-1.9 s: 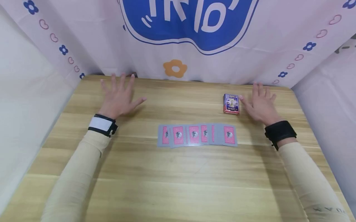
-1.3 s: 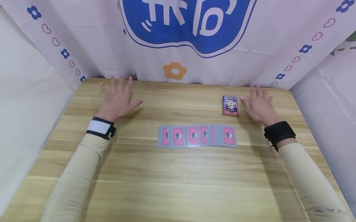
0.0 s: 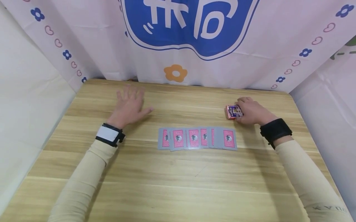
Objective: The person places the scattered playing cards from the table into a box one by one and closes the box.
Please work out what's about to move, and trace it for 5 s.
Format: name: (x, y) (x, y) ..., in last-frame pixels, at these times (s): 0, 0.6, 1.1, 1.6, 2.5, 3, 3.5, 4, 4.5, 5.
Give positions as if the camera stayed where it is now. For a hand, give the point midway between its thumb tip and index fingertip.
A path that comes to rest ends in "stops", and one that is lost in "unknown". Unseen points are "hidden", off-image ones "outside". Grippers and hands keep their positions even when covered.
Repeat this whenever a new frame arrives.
purple and red card box: (235, 112) (227, 112) (213, 124) (210, 130) (212, 128) (213, 129) (216, 125) (215, 129) (213, 129) (218, 128)
left hand: (144, 99) (176, 114) (192, 124) (197, 127) (189, 123) (191, 126) (198, 125) (200, 125) (197, 127) (200, 127)
right hand: (230, 112) (220, 115) (206, 125) (199, 130) (200, 128) (200, 128) (205, 122) (203, 125) (199, 129) (203, 128)

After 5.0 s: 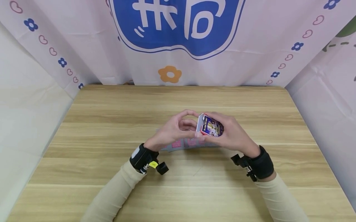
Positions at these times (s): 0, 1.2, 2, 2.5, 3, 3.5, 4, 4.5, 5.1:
purple and red card box: (212, 126) (244, 124) (245, 124) (242, 125) (240, 126) (241, 124) (240, 124) (241, 123) (237, 123)
pink-backed playing card: hidden (227, 136) (227, 130) (221, 113) (223, 116) (229, 118) (232, 121) hidden hidden
left hand: (194, 126) (220, 129) (220, 130) (217, 114) (218, 118) (217, 114) (223, 120) (220, 122) (217, 130)
right hand: (197, 127) (232, 125) (233, 125) (230, 126) (227, 127) (229, 125) (228, 125) (228, 124) (225, 124)

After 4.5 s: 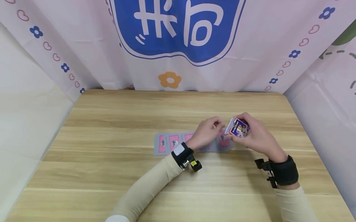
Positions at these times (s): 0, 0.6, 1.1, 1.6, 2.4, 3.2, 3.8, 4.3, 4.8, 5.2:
purple and red card box: (239, 128) (235, 128) (235, 129) (239, 127) (236, 129) (235, 129) (233, 131) (230, 133) (233, 130) (235, 129)
pink-backed playing card: (224, 140) (223, 139) (222, 138) (214, 115) (219, 119) (223, 122) (223, 128) hidden hidden hidden
left hand: (219, 127) (216, 135) (213, 139) (207, 122) (211, 126) (211, 118) (211, 127) (214, 133) (215, 129) (212, 129)
right hand: (227, 129) (223, 129) (222, 130) (226, 128) (223, 130) (222, 130) (219, 132) (216, 135) (219, 132) (221, 130)

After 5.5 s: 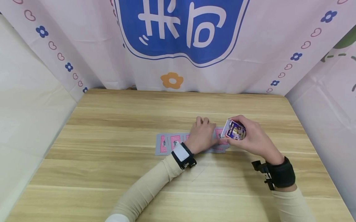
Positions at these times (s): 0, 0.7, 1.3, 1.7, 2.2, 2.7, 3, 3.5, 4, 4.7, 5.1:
pink-backed playing card: (221, 138) (219, 136) (214, 116) (216, 118) (223, 121) (227, 124) (229, 127) hidden hidden hidden hidden
left hand: (213, 134) (209, 136) (203, 119) (205, 122) (211, 126) (210, 126) (214, 131) (218, 129) (219, 130) (210, 128) (206, 140)

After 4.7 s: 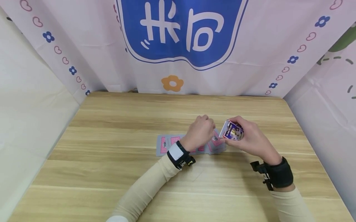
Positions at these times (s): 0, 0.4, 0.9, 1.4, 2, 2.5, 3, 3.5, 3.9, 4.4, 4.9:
pink-backed playing card: (215, 139) (215, 139) (215, 138) (216, 137) (212, 123) (217, 122) (219, 122) (222, 127) (227, 130) hidden hidden
left hand: (209, 129) (206, 141) (207, 140) (208, 136) (206, 118) (208, 114) (210, 116) (213, 122) (213, 128) (218, 126) (217, 128)

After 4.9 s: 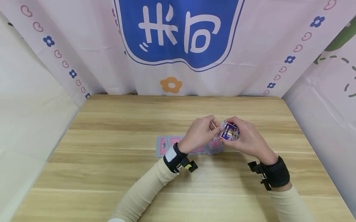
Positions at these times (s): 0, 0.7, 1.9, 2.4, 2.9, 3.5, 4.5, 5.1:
pink-backed playing card: (215, 141) (213, 139) (208, 133) (207, 119) (209, 115) (215, 118) (223, 123) (225, 128)
left hand: (216, 128) (204, 138) (199, 138) (202, 121) (205, 115) (209, 114) (212, 119) (216, 129)

